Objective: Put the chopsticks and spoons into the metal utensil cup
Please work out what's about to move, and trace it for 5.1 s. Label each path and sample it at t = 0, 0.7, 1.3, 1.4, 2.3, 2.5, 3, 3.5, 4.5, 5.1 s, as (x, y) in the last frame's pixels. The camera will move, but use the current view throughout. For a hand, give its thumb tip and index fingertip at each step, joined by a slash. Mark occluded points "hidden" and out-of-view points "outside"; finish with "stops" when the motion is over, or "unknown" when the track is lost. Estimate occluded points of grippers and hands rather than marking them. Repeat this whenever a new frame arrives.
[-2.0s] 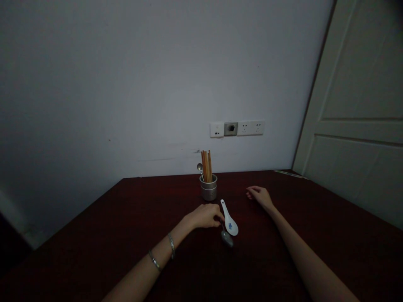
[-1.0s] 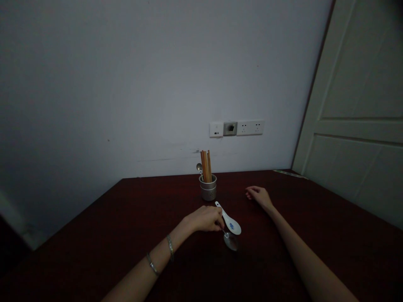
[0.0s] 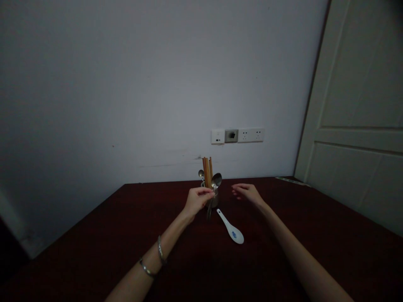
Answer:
large metal spoon: (213, 193) (210, 192) (214, 188) (215, 183) (208, 180) (206, 181) (206, 182) stops
left hand: (216, 193)/(214, 194) (211, 189)/(210, 190) (211, 190)/(211, 192) (203, 185)/(202, 184) (211, 188)/(206, 180) stops
right hand: (234, 187)/(233, 188) (212, 188)/(210, 188) (214, 185)/(212, 186) (217, 178)/(216, 180) (210, 176)/(209, 178) (209, 178)/(208, 179) (208, 180)/(207, 181) (209, 182)/(210, 184) (222, 188)/(221, 189) (222, 202)/(219, 200)

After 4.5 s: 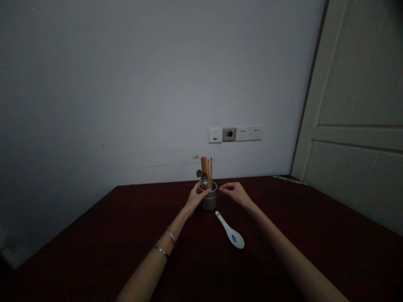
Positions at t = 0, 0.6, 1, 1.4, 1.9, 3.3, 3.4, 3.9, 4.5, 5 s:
white ceramic soup spoon: (230, 232) (230, 232) (230, 232) (231, 233) (231, 233) (212, 179) (208, 180) (208, 175) (210, 175) (211, 184)
left hand: (210, 190)/(205, 181) (209, 189)/(204, 181) (204, 186)/(199, 180) (198, 183)/(193, 178) (188, 179)/(185, 176) (201, 179)/(200, 187) (198, 175)/(198, 182) (206, 163)/(207, 166) (212, 164)/(210, 167) (213, 175)/(211, 178)
right hand: (221, 189)/(219, 190) (220, 204)/(218, 201) (217, 214)/(213, 208) (215, 215)/(213, 211) (216, 214)/(216, 214) (227, 180)/(230, 180) (224, 187)/(227, 187) (220, 189)/(221, 192) (223, 189)/(223, 183) (211, 201)/(215, 181)

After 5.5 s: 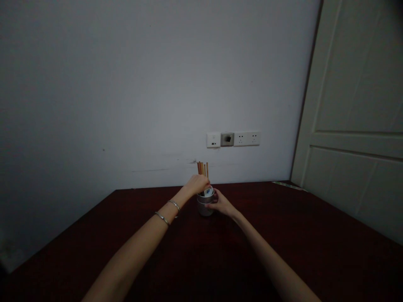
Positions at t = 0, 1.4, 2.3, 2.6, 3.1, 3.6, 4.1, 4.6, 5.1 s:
left hand: (211, 186)/(208, 187) (186, 181)/(189, 186) (187, 218)/(186, 212) (186, 219)/(186, 212) unknown
right hand: (206, 206)/(208, 189) (208, 209)/(214, 191) (230, 222)/(230, 214) stops

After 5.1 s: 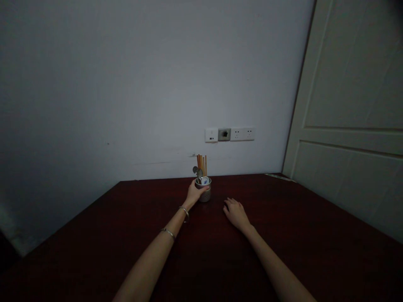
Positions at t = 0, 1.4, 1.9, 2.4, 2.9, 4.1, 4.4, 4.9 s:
large metal spoon: (200, 178) (111, 195) stops
white ceramic soup spoon: (205, 182) (122, 196) (121, 198) (121, 198) (121, 198) (121, 197) (121, 183) (139, 182)
metal utensil cup: (203, 190) (120, 208) stops
long thin metal spoon: (198, 176) (110, 194) stops
left hand: (208, 187)/(202, 179) (125, 202)/(116, 195) (123, 204)/(115, 197) (122, 204)/(116, 197) (101, 215)/(100, 207) (91, 213)/(93, 219) (89, 212)/(92, 220) (76, 214)/(83, 216)
right hand: (226, 207)/(225, 201) (225, 209)/(226, 203) (225, 209)/(226, 203) (225, 209)/(227, 203) (196, 195)/(194, 192) (119, 189)/(120, 191) (124, 171)/(125, 172) (148, 175)/(147, 177)

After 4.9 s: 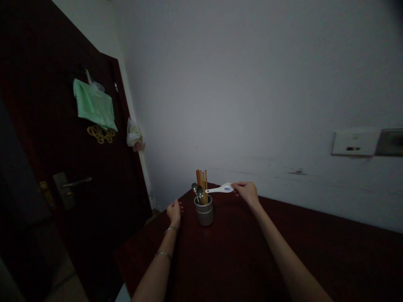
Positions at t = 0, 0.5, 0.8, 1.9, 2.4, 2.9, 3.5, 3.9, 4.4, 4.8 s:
white ceramic soup spoon: (222, 189) (226, 182) (225, 178) (239, 200) (242, 208) (242, 212) stops
left hand: (177, 200)/(181, 204) (207, 175)/(208, 177) (212, 174)/(213, 177) (206, 173)/(207, 172) (193, 185)/(194, 184) (194, 186)/(195, 187) (195, 186)/(195, 187) (195, 185)/(196, 186) (196, 182)/(196, 182) (195, 177)/(196, 177)
right hand: (233, 185)/(232, 186) (236, 180)/(235, 181) (235, 177)/(235, 178) (240, 193)/(239, 196) (243, 201)/(242, 203) (243, 206)/(242, 209) (244, 208)/(243, 210) (243, 206)/(244, 210) (243, 193)/(243, 197) (238, 187)/(236, 188)

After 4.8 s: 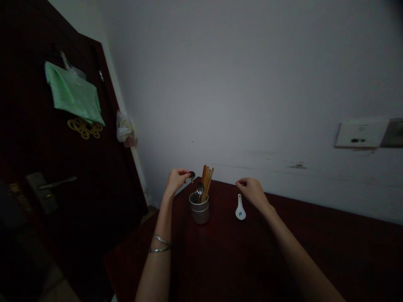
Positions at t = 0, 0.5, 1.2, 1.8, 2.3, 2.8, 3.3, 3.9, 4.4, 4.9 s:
large metal spoon: (200, 195) (200, 195) (200, 195) (200, 195) (200, 195) (200, 195) (199, 194) (198, 181) (212, 193) (240, 253)
long thin metal spoon: (194, 187) (195, 177) (237, 174) (217, 194) stops
left hand: (192, 174)/(192, 174) (187, 156)/(187, 152) (195, 173)/(198, 178) (199, 185)/(204, 192) (198, 191)/(202, 194) (189, 180)/(189, 185) (197, 185)/(197, 187) (192, 167)/(192, 169) (205, 167)/(205, 169) (196, 174)/(188, 170)
right hand: (238, 183)/(236, 185) (210, 184)/(206, 180) (234, 176)/(234, 174) (218, 196)/(217, 196) (220, 196)/(218, 195) (219, 194)/(218, 194) (218, 187)/(214, 187) (215, 183)/(211, 180) (211, 189)/(210, 188) (236, 247)/(236, 249)

